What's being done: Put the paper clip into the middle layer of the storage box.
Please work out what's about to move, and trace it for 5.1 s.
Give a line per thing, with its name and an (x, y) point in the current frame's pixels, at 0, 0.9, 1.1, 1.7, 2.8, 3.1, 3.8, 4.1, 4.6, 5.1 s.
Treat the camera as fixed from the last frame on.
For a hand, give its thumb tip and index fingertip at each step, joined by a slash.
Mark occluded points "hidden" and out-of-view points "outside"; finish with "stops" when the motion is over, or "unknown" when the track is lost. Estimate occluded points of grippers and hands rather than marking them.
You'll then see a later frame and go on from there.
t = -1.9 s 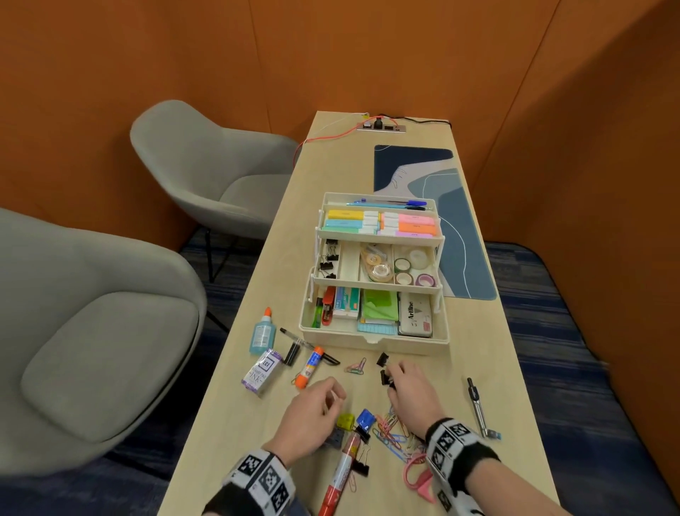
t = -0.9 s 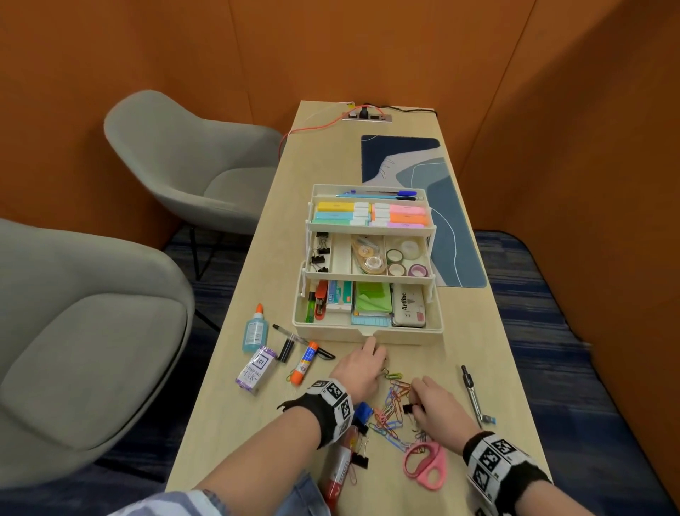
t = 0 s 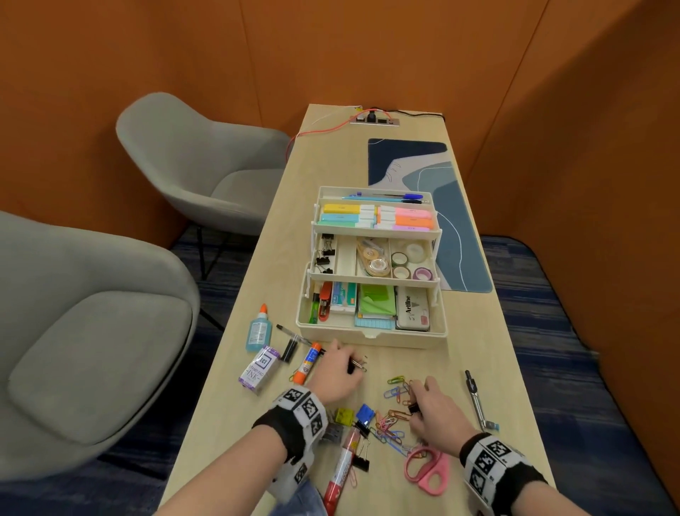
blue sharpener: (365, 415) (365, 415) (370, 403) (390, 386) stops
grey date stamp: (333, 432) (328, 436) (329, 426) (317, 411) stops
left hand: (360, 365)/(361, 358) (336, 442)/(332, 421) (331, 425)/(329, 407) (345, 465)/(349, 450) (327, 234)/(326, 251) (309, 241)/(319, 251) (319, 257)/(321, 241) (313, 261)/(318, 250) (325, 257)/(325, 237) (323, 257)/(321, 235)
right hand: (414, 411)/(412, 397) (363, 432)/(355, 414) (360, 432)/(359, 416) (400, 378)/(401, 377) (355, 278)/(350, 277) (327, 242)/(324, 241) (341, 250)/(341, 253) (331, 251)/(324, 250) (358, 254)/(345, 234) (347, 246)/(345, 232)

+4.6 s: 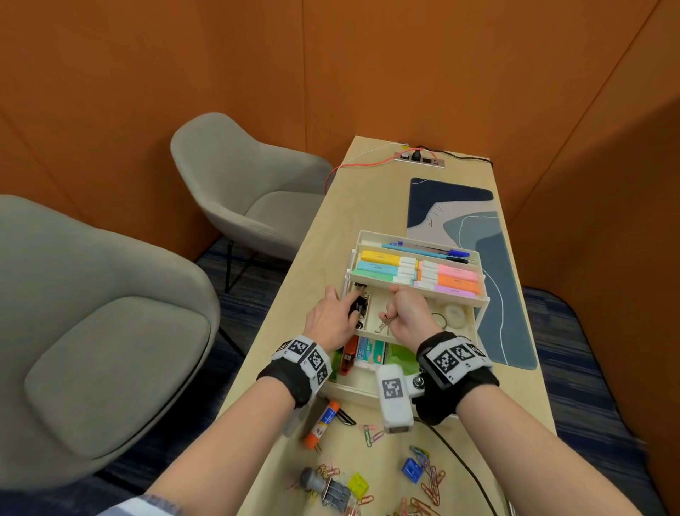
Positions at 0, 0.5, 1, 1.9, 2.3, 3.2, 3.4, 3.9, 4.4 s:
blue sharpener: (412, 469) (412, 469) (412, 469) (412, 469) (412, 469) (449, 467) hidden hidden hidden
yellow sharpener: (358, 485) (358, 485) (358, 485) (358, 485) (358, 485) (358, 485) (358, 485) (358, 472) (384, 471)
grey date stamp: (326, 488) (326, 488) (326, 488) (326, 488) (326, 488) (343, 498) (329, 488) (285, 479) hidden
left hand: (358, 309)/(360, 287) (355, 309)/(355, 284) (356, 318)/(362, 292) (370, 315)/(361, 289) (363, 438)/(371, 430) (345, 493)/(350, 472) (337, 496)/(337, 473) (294, 478)/(284, 469) (320, 447)/(313, 423)
right hand: (394, 313)/(382, 289) (383, 301)/(383, 287) (371, 297)/(367, 286) (425, 366)/(414, 351) (445, 468)/(433, 456) (438, 468)/(437, 464) (390, 477)/(387, 478) (362, 461)/(370, 455) (379, 472)/(390, 474)

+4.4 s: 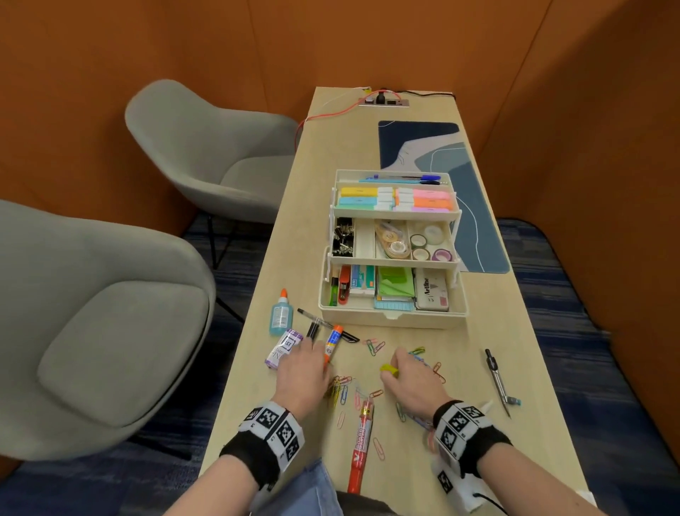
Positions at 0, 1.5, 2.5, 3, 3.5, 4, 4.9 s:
blue sharpener: hidden (454, 327) (383, 205) (357, 161) (351, 167) (355, 163) (359, 167)
yellow sharpener: (389, 370) (434, 310) (345, 175) (344, 176) (343, 176) (342, 176) hidden
black pen: (327, 325) (416, 162) (409, 169) stops
left hand: (331, 359)/(322, 343) (394, 173)/(405, 168) (336, 176)/(341, 172) (346, 181)/(342, 180) (344, 183)/(342, 179) (344, 171)/(342, 165) (352, 178)/(348, 181)
right hand: (384, 369)/(394, 369) (423, 315)/(437, 312) (360, 153)/(369, 162) (361, 161)/(356, 155) (356, 164)/(350, 161) (365, 160)/(354, 154) (357, 165)/(359, 162)

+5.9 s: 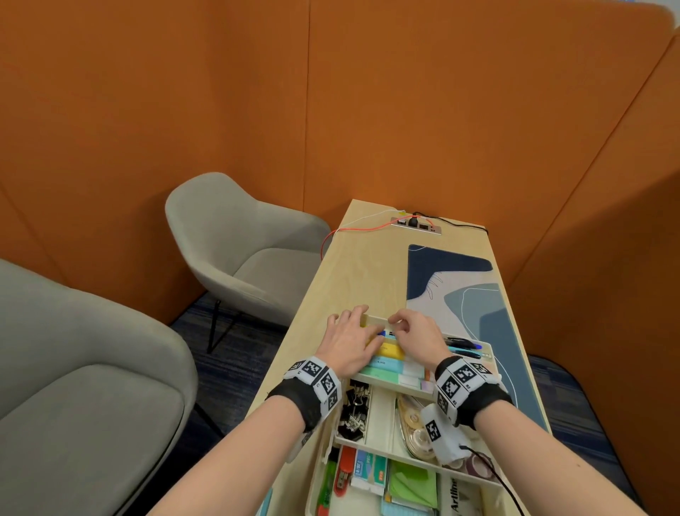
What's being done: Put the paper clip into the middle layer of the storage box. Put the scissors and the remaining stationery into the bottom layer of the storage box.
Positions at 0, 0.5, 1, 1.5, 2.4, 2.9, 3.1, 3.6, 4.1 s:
red marker: hidden hidden outside outside (391, 503) hidden hidden hidden (392, 504)
left hand: (380, 336)/(380, 324) (394, 475)/(397, 467) outside outside outside outside outside/(403, 506) outside/(401, 507) (396, 513)/(396, 504)
right hand: (402, 328)/(388, 324) (436, 462)/(420, 452) outside outside outside/(411, 507) (414, 515)/outside outside outside outside

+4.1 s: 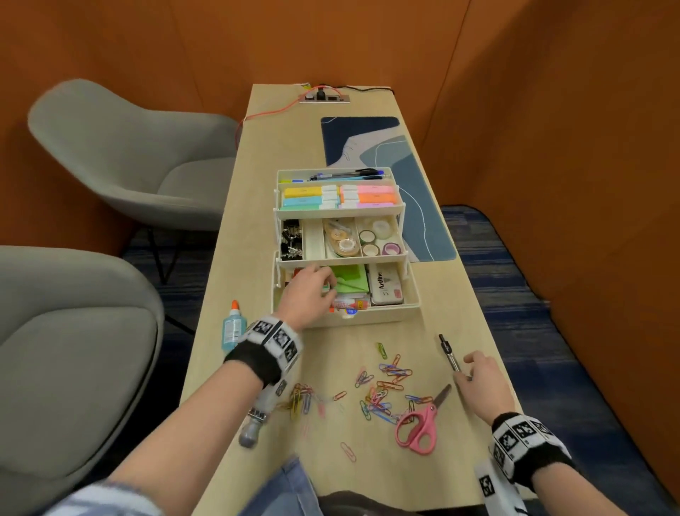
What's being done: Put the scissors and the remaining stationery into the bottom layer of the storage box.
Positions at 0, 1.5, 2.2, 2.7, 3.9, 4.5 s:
red marker: (346, 303) (346, 303) (346, 303) (326, 304) hidden (318, 305)
metal drawing compass: (449, 355) hidden (285, 291) stops
left hand: (334, 290)/(334, 286) (241, 362)/(245, 362) (272, 354)/(275, 343) (291, 368)/(303, 353) (333, 300)/(342, 297) (309, 368)/(319, 366)
right hand: (458, 374)/(464, 363) (290, 276)/(284, 276) (354, 369)/(340, 375) (334, 283)/(344, 311) (361, 273)/(359, 298) (447, 413)/(425, 396)

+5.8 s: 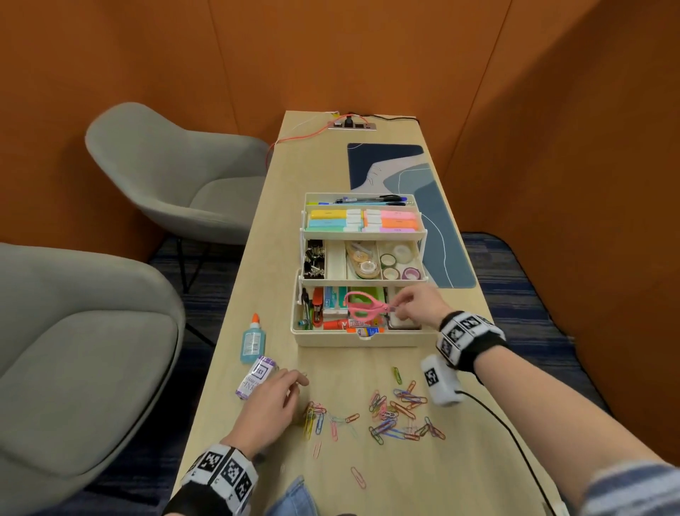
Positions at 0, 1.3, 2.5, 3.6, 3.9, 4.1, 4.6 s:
pink scissors: (369, 307) (363, 324) stops
grey date stamp: hidden hidden (251, 323) hidden hidden hidden (358, 308)
purple and white eraser: (256, 378) (256, 378) (267, 399) (403, 315) (397, 323) (396, 326) (406, 324)
left hand: (299, 385)/(311, 382) (286, 423)/(281, 409) (260, 337)/(259, 308) (357, 312)/(356, 306) (348, 310)/(353, 304) (345, 311)/(354, 307) (351, 312)/(363, 302)
right hand: (398, 316)/(389, 311) (419, 410)/(425, 380) (295, 395)/(272, 379) (415, 312)/(403, 303) (410, 320)/(398, 313) (409, 321)/(400, 319) (422, 314)/(416, 307)

